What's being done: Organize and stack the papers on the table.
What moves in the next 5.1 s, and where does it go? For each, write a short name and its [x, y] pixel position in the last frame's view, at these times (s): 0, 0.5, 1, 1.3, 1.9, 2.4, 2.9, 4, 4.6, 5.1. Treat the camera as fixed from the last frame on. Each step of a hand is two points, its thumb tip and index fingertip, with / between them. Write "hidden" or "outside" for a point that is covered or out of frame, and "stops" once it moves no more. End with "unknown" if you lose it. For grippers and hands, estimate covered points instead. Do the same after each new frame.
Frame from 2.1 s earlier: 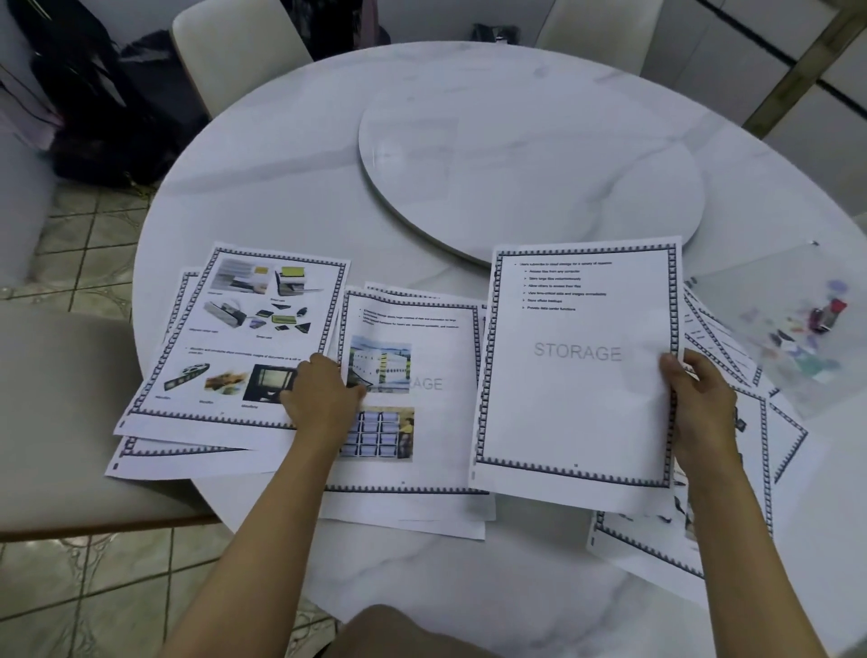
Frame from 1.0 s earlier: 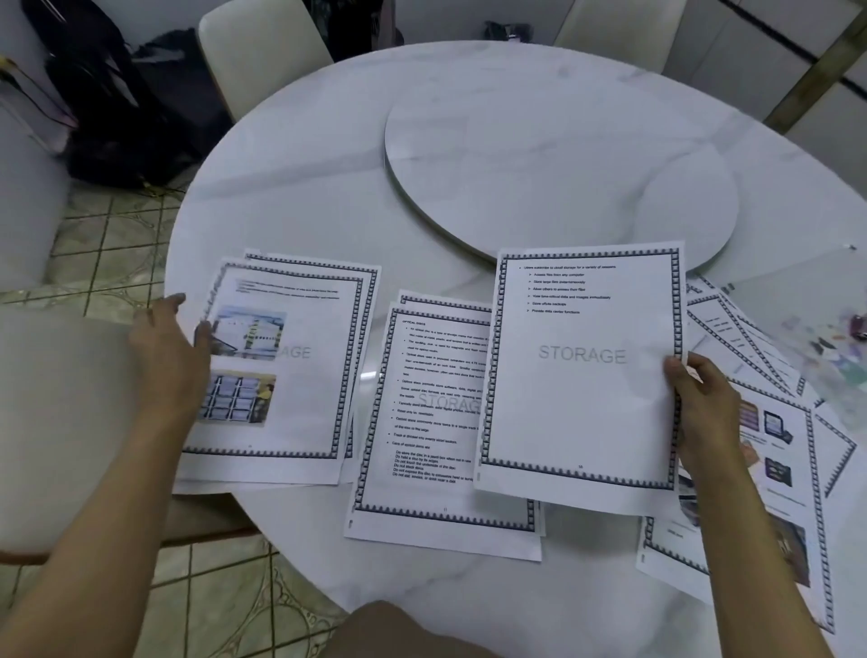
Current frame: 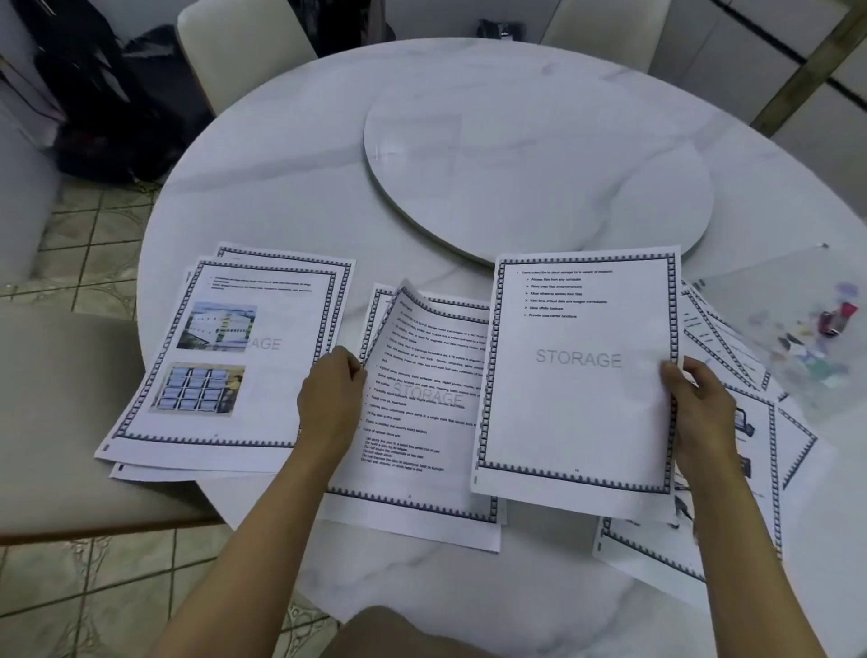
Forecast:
STORAGE bullet-list sheet and stack: [578, 381] [583, 337] [527, 384] [484, 418] [502, 319] [502, 325] [507, 373] [558, 402] [588, 386] [548, 360]
sheet of dense text: [419, 414] [428, 358] [420, 418] hidden hidden hidden hidden hidden hidden hidden
sheet with blue table: [377, 305] [377, 305] [377, 305] [377, 305] [377, 305] [377, 305] [377, 305] [377, 305] [456, 410] [474, 402]
left hand: [357, 364]/[355, 369] [363, 304]/[374, 299] [383, 375]/[386, 369] [426, 388]/[416, 379] [482, 287]/[497, 277] [475, 287]/[487, 298] [434, 325]/[443, 337] [385, 392]/[340, 372] [378, 400]/[345, 382] [396, 365]/[399, 351]
right hand: [677, 360]/[664, 354] [681, 311]/[682, 312] [592, 358]/[589, 355] [544, 400]/[539, 394] [552, 360]/[537, 358] [534, 369]/[521, 367] [584, 372]/[583, 367] [623, 382]/[611, 382] [664, 382]/[654, 373] [623, 366]/[613, 358]

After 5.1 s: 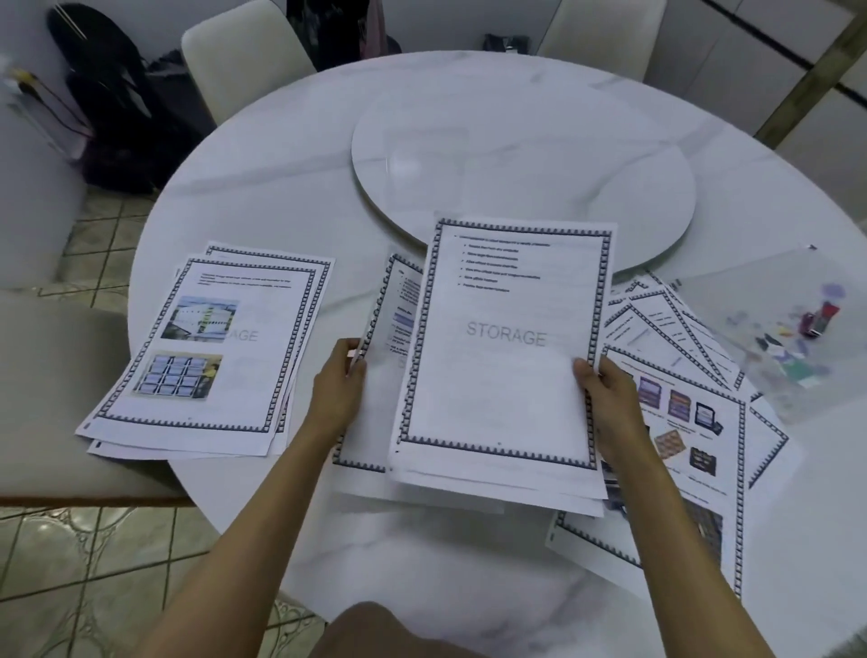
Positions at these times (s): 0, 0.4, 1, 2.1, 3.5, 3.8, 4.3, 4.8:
STORAGE bullet-list sheet and stack: [505, 353] [463, 399] [460, 382] [376, 360] [507, 322] [543, 321] [524, 325] [508, 331]
sheet with two blue photos: [207, 353] [207, 353] [207, 353] [206, 351] [292, 321] [375, 377] [403, 468] [403, 468]
sheet with card reader pictures: [274, 251] [274, 251] [274, 251] [274, 251] [274, 251] [274, 251] [240, 341] [244, 335]
left hand: [359, 355]/[364, 342] [376, 372]/[386, 378] [395, 379]/[404, 370] [205, 327]/[209, 322] [238, 307]/[241, 309] [325, 357]/[327, 361] [189, 363]/[158, 358] [143, 370]/[132, 375]
right hand: [577, 358]/[568, 351] [528, 385]/[517, 381] [524, 382]/[522, 376] [428, 342]/[437, 361] [566, 328]/[563, 328] [603, 320]/[602, 331] [585, 327]/[578, 345] [570, 338]/[575, 332]

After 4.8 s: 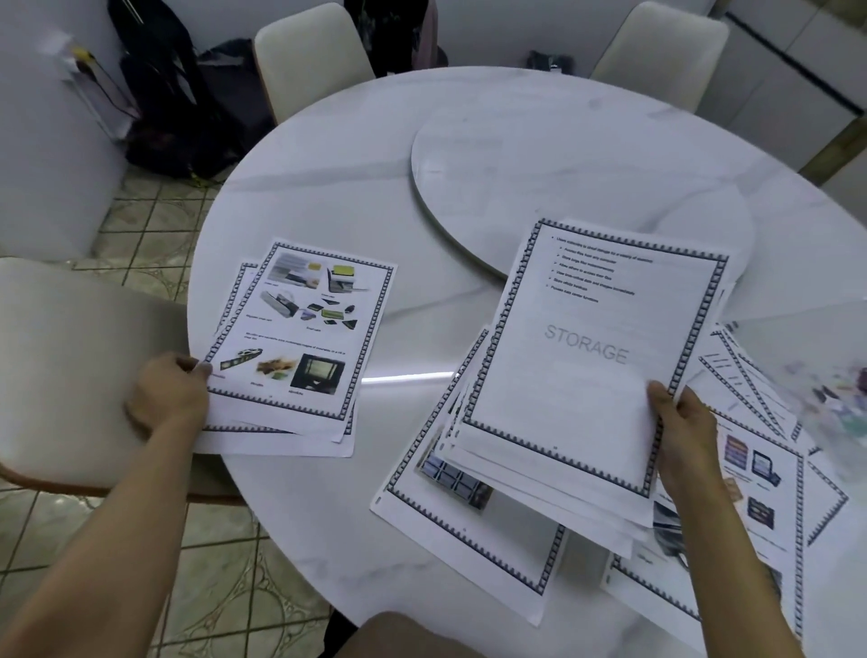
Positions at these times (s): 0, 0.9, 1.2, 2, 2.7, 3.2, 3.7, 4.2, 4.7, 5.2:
STORAGE bullet-list sheet and stack: [584, 365] [588, 370] [589, 372] [653, 362] [642, 369] [625, 365] [602, 361] [532, 336] [521, 374] [522, 431]
sheet with card reader pictures: [294, 335] [292, 337] [282, 335] [408, 290] [462, 490] stops
sheet with tape and stripe card pictures: [271, 442] [271, 442] [271, 442] [271, 442] [271, 442] [281, 345] [251, 337] [336, 263] [430, 335] hidden
left hand: [204, 365]/[191, 369] [215, 378]/[189, 385] [187, 354]/[172, 365] [295, 332]/[301, 330] [375, 425]/[374, 404] [217, 383]/[168, 382] [177, 356]/[171, 348] [278, 312]/[289, 296] [417, 367]/[435, 360] [447, 413]/[453, 418]
right hand: [666, 384]/[649, 371] [658, 379]/[643, 384] [669, 394]/[647, 388] [735, 396]/[718, 387] [721, 406]/[697, 398] [700, 389]/[682, 390] [669, 375]/[656, 387] [589, 355]/[583, 354] [593, 389]/[585, 381] [590, 438]/[580, 429]

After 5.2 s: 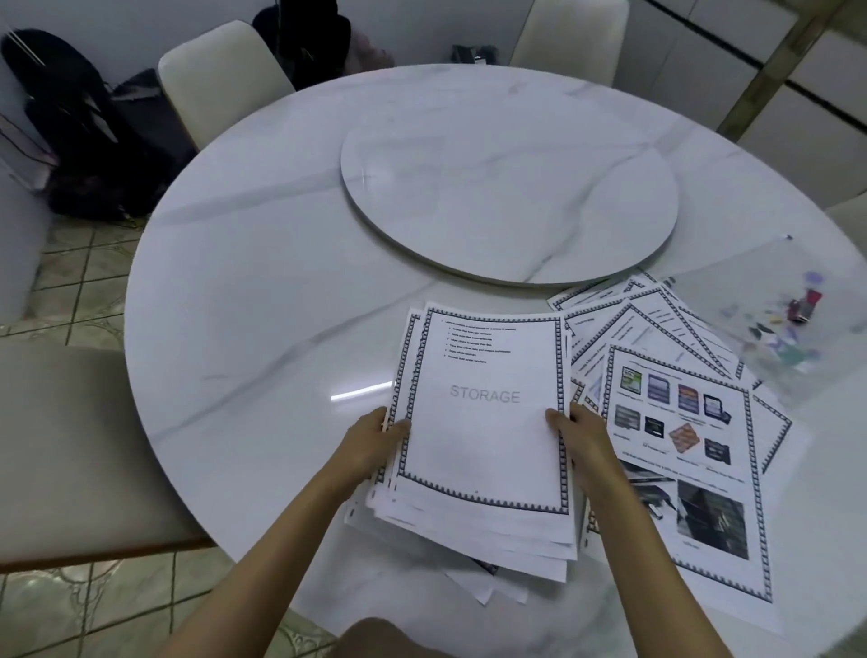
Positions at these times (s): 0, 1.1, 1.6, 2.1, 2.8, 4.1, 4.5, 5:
STORAGE bullet-list sheet and stack: [484, 417] [522, 316] [567, 411] [577, 423] [548, 377] [623, 392] [623, 397] [496, 408]
sheet with two blue photos: [512, 590] [512, 590] [512, 590] [512, 590] [512, 590] [455, 451] [459, 441] [469, 558]
sheet with card reader pictures: [463, 570] [463, 570] [441, 454] [451, 455] [519, 512] [558, 523] [555, 523] hidden
left hand: [407, 413]/[415, 417] [427, 370]/[433, 370] [400, 402]/[375, 384] [397, 402]/[390, 405] [444, 379]/[456, 372] [403, 415]/[382, 395] [405, 406]/[404, 397] [402, 383]/[418, 394]
right hand: [550, 411]/[540, 405] [573, 355]/[567, 356] [623, 421]/[626, 410] [639, 440]/[639, 428] [604, 392]/[603, 376] [690, 433]/[690, 417] [689, 438]/[687, 419] [563, 418]/[566, 399]

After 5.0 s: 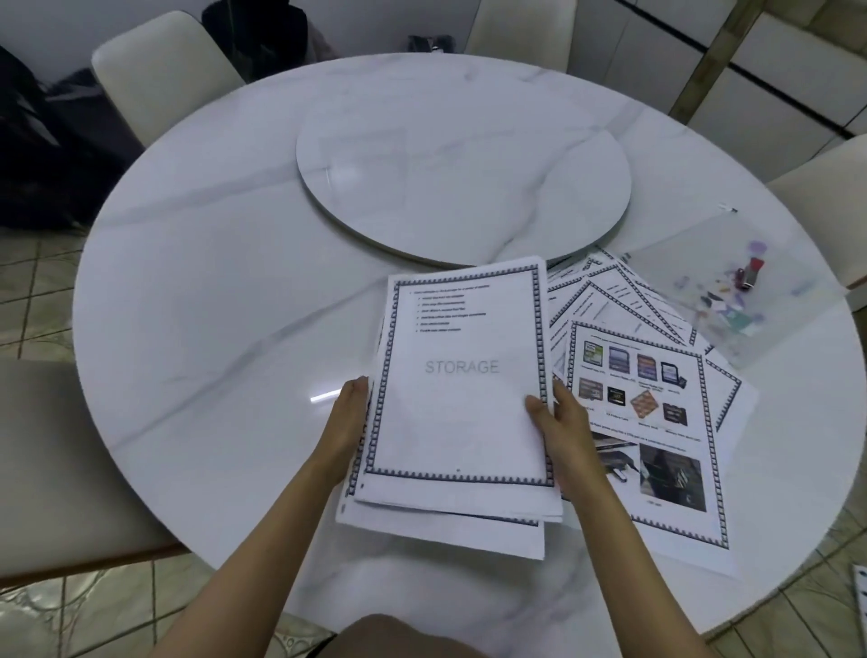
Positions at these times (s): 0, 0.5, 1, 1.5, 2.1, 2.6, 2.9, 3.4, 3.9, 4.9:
STORAGE bullet-list sheet and stack: [462, 388] [456, 381] [431, 333] [422, 257] [428, 278] [418, 301] [405, 391] [395, 406] [387, 404] [387, 404]
sheet with two blue photos: [440, 533] [427, 524] [373, 484] hidden hidden hidden hidden hidden hidden hidden
left hand: [367, 370]/[385, 380] [395, 364]/[401, 341] [351, 339]/[350, 314] [322, 296]/[318, 281] [341, 325]/[345, 329] [337, 351]/[343, 338] [335, 399]/[337, 395] [321, 394]/[312, 369] [462, 379]/[466, 364] [577, 404]/[564, 396]
right hand: [527, 393]/[528, 374] [525, 403]/[526, 396] [510, 347]/[503, 349] [495, 282]/[498, 299] [491, 323]/[489, 346] [481, 350]/[486, 377] [461, 393]/[456, 387] [495, 409]/[498, 395] [634, 408]/[629, 397] [714, 401]/[709, 395]

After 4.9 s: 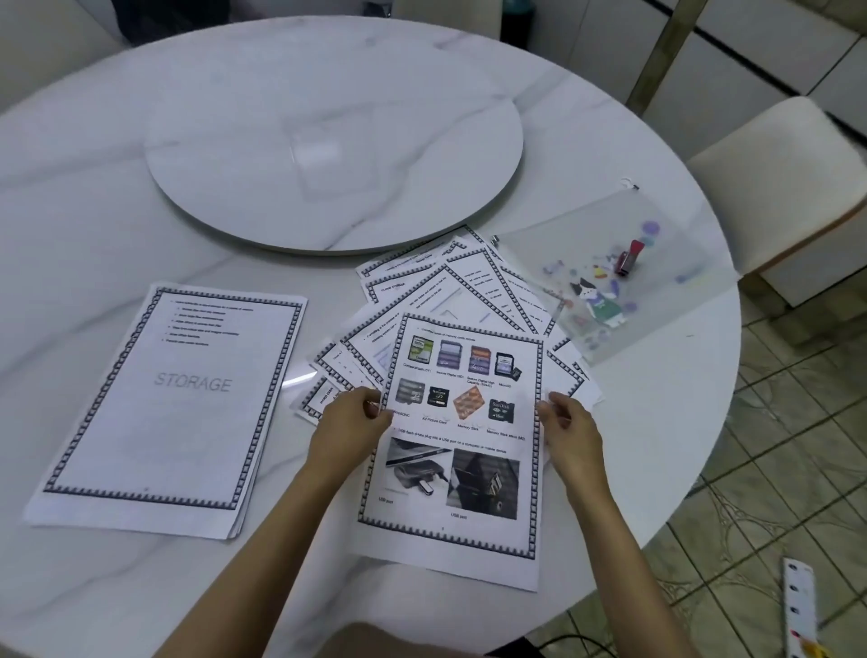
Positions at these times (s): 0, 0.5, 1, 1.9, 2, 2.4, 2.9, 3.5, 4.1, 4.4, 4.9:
sheet with memory card pictures: [457, 441] [441, 414] [434, 361] [449, 359] [466, 359] [531, 357] [610, 346] [629, 284] [631, 266] [621, 263] [521, 291]
sheet with hard disk picture: [433, 298] [433, 298] [433, 298] [433, 298] [433, 298] [433, 298] [433, 298] [452, 379] [459, 375] [453, 376] [401, 386]
left hand: [384, 404]/[380, 395] [378, 382]/[386, 357] [348, 361]/[357, 333] [346, 371]/[352, 358] [353, 386]/[358, 371] [354, 389]/[351, 370] [375, 374]/[369, 390] [404, 361]/[349, 369] [379, 362]/[362, 357] [369, 347]/[363, 345] [336, 334]/[339, 336]
right hand: [541, 401]/[547, 393] [537, 371]/[535, 362] [521, 359]/[519, 353] [516, 334]/[507, 347] [534, 332]/[523, 341] [605, 343]/[594, 348] [696, 360]/[686, 355] [710, 274]/[689, 276] [700, 248]/[677, 255] [692, 246]/[667, 250] [581, 276]/[570, 275]

